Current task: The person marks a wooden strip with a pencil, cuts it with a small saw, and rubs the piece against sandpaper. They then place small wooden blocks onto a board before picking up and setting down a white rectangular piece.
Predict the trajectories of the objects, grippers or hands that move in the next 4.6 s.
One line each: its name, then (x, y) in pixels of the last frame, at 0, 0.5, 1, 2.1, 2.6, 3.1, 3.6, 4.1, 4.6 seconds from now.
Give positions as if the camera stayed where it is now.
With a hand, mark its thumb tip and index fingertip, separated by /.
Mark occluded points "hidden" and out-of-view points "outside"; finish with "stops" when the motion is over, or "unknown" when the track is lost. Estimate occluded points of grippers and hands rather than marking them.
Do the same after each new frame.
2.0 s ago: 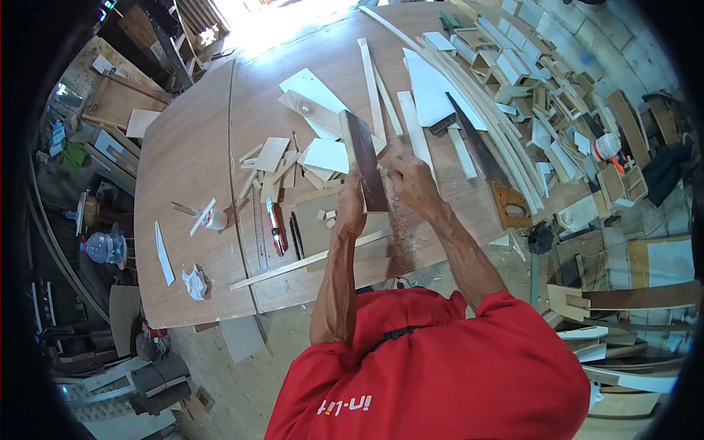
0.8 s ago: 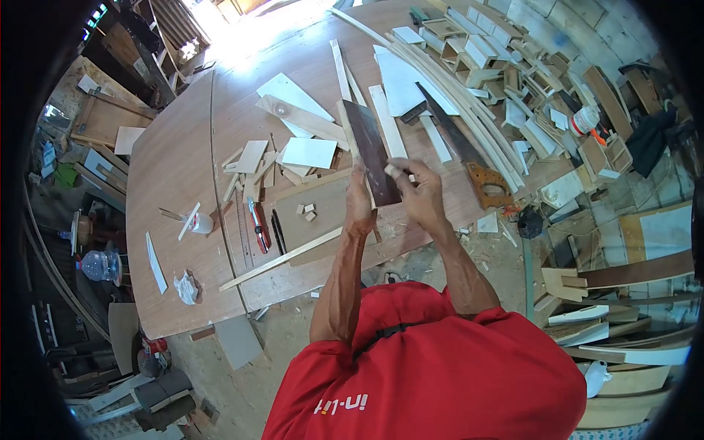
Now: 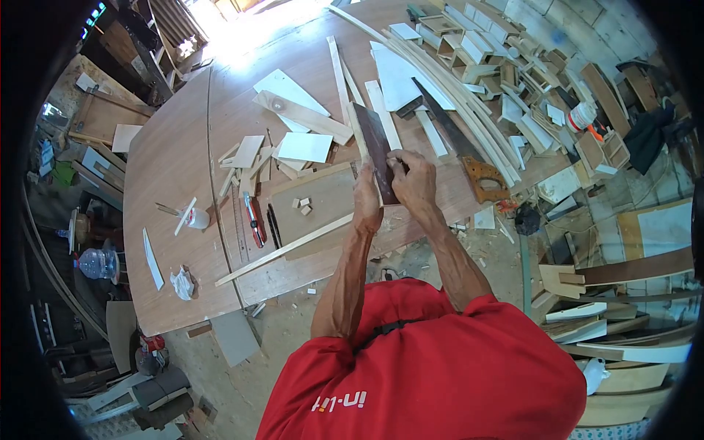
dark sandpaper-covered board: (375, 152) (380, 153) (387, 154) (385, 155) (392, 155) (400, 155) (396, 157) (402, 156) (405, 154)
small wooden block: (391, 161) (404, 159) (402, 167) (402, 176) (413, 181) (419, 167) (412, 179) (415, 169) (418, 165)
left hand: (362, 163)/(380, 155) (365, 160)/(385, 157) (370, 162)/(390, 157) (377, 164)/(393, 162) (382, 161)/(394, 160) (388, 161)/(404, 161) (382, 163)/(399, 162) (389, 161)/(409, 158) (391, 161)/(411, 162)
right hand: (394, 161)/(393, 156) (399, 163)/(399, 157) (405, 170)/(404, 161) (402, 174)/(409, 174) (414, 179)/(419, 176) (419, 165)/(423, 165) (413, 176)/(416, 174) (419, 172)/(419, 165) (419, 167)/(420, 164)

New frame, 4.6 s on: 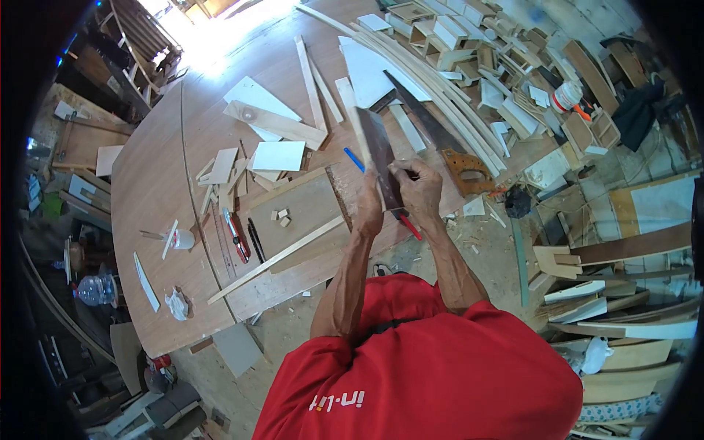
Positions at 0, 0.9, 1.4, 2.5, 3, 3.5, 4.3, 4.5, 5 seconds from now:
dark sandpaper-covered board: (378, 156) (385, 158) (388, 158) (403, 163) stops
small wooden block: (393, 167) (407, 172) (407, 172) (397, 177) (328, 196) (268, 213) (233, 239) (247, 235) (282, 225)
white rectangular piece: (278, 156) (278, 156) (278, 156) (278, 156) (278, 156) (278, 156) (229, 179) (195, 262) (304, 187)
left hand: (364, 166)/(386, 163) (374, 169)/(393, 165) (380, 169)/(399, 167) (390, 172)/(393, 179) (323, 200)/(327, 198) (265, 216)/(266, 214) (231, 239)/(235, 240) (238, 239)/(242, 236) (281, 235)/(278, 226)
right hand: (394, 169)/(394, 165) (408, 171)/(407, 163) (409, 173)/(410, 167) (405, 181)/(402, 178) (325, 193)/(325, 197) (283, 181)/(287, 166) (250, 205)/(242, 159) (230, 270)/(189, 229) (326, 208)/(324, 178)

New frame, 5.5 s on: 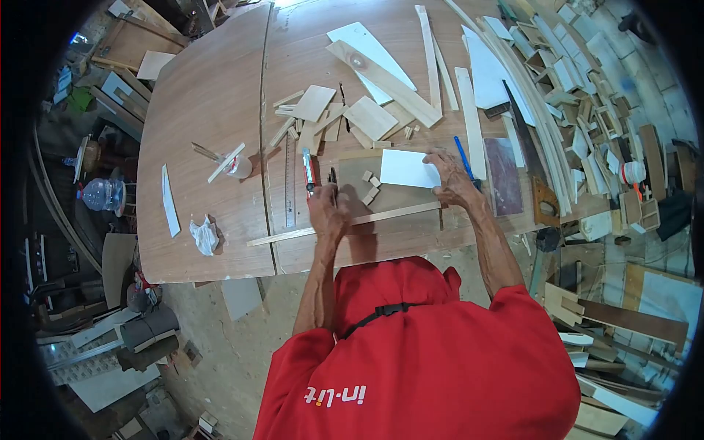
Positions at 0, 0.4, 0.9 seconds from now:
left hand: (343, 197)/(338, 186) (305, 192)/(294, 186) (291, 183)/(277, 184)
right hand: (440, 186)/(429, 161) (441, 186)/(422, 161) (424, 184)/(424, 159)

